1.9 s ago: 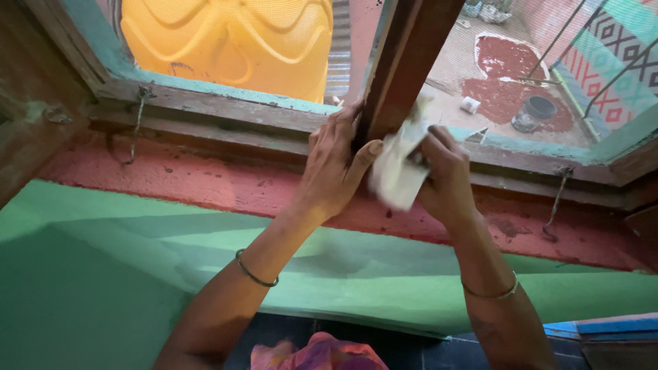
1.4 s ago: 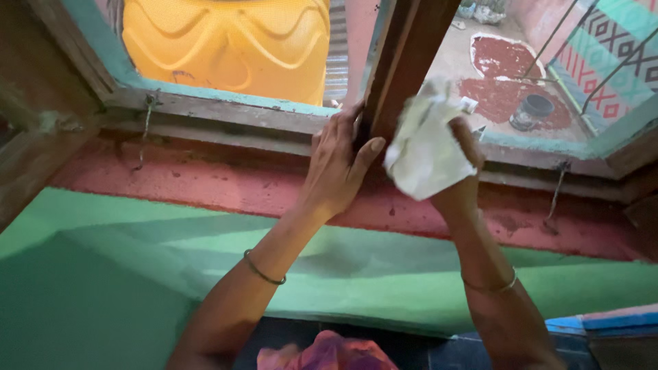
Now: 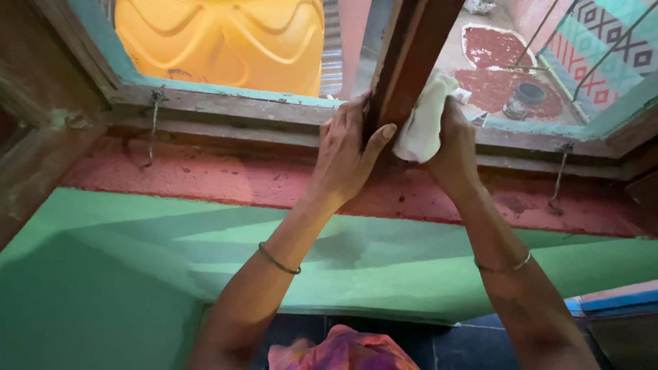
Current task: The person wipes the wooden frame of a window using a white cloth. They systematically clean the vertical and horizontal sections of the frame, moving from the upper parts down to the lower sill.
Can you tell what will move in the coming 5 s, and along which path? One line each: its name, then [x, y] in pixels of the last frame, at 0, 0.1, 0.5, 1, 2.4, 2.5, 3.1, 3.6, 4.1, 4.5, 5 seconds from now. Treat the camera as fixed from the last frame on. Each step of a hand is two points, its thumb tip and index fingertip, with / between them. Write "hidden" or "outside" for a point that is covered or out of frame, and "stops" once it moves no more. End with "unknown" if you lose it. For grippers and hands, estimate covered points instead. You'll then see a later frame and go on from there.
white cloth: [425, 121] [425, 124] [412, 142] [425, 128] [394, 99] [381, 108] [369, 121] [370, 118] [371, 133] [387, 130] [368, 137]
left hand: [391, 124]/[366, 85] [392, 125]/[367, 85] [392, 126]/[370, 85] [392, 143]/[381, 113] [381, 82]/[367, 56] [375, 96]/[370, 78] [366, 131]/[358, 113] [361, 133]/[363, 111] [365, 149]/[362, 130] [375, 148]/[375, 123] [364, 146]/[363, 127]
right hand: [418, 122]/[433, 102] [415, 127]/[431, 106] [413, 147]/[426, 127] [438, 112]/[445, 99] [423, 108]/[417, 118] [423, 108]/[416, 120] [423, 109]/[413, 118] [422, 108]/[412, 119] [419, 109]/[415, 122] [417, 110]/[414, 117] [422, 103]/[415, 118]

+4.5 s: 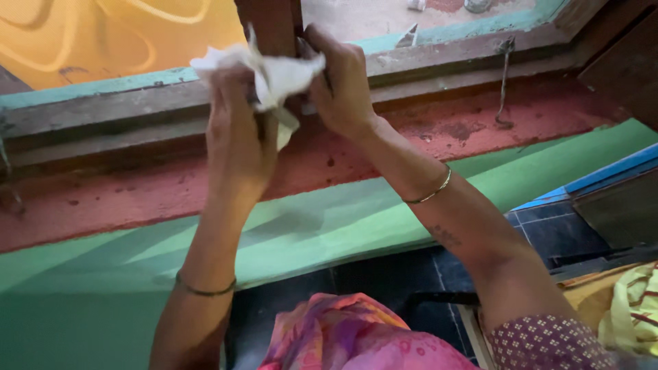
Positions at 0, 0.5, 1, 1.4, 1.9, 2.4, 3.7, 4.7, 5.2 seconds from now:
white cloth: [272, 80] [256, 95] outside outside [260, 81] [305, 16] [308, 67] [303, 101] [299, 140]
left hand: [268, 108]/[251, 76] [255, 107]/[246, 83] [278, 71]/[281, 20] [236, 22]/outside [252, 103]/[267, 82] [262, 80]/[212, 11] [272, 99]/[226, 40] [269, 104]/[228, 43] [294, 147]/[288, 107]
right hand: [304, 43]/[308, 53] [308, 32]/[309, 53] [311, 39]/[295, 44] [303, 41]/[301, 58] [265, 102]/[279, 59] [316, 47]/[308, 9] [310, 74]/[307, 36] [304, 96]/[315, 70] [293, 108]/[292, 96]

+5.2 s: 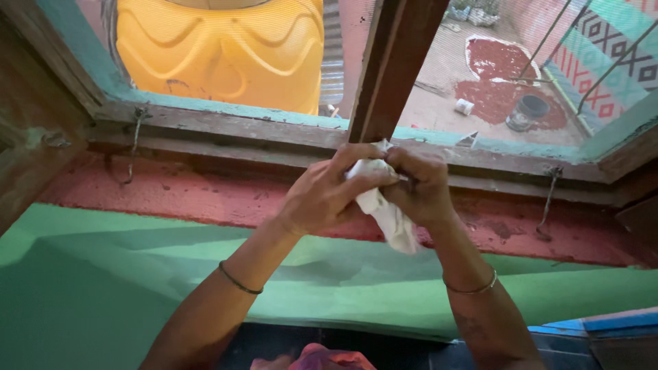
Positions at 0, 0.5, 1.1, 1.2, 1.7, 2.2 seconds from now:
white cloth: [382, 200] [397, 72] [358, 125] [353, 140] [344, 152] [352, 162]
left hand: [376, 205]/[389, 175] [389, 62]/[354, 9] [348, 136]/[348, 97] [343, 149]/[351, 113] [342, 162]/[330, 126] [358, 179]/[352, 143]
right hand: [384, 176]/[386, 168] [415, 145]/[408, 153] [416, 137]/[411, 154] [414, 137]/[410, 154] [422, 133]/[414, 155] [424, 134]/[416, 152]

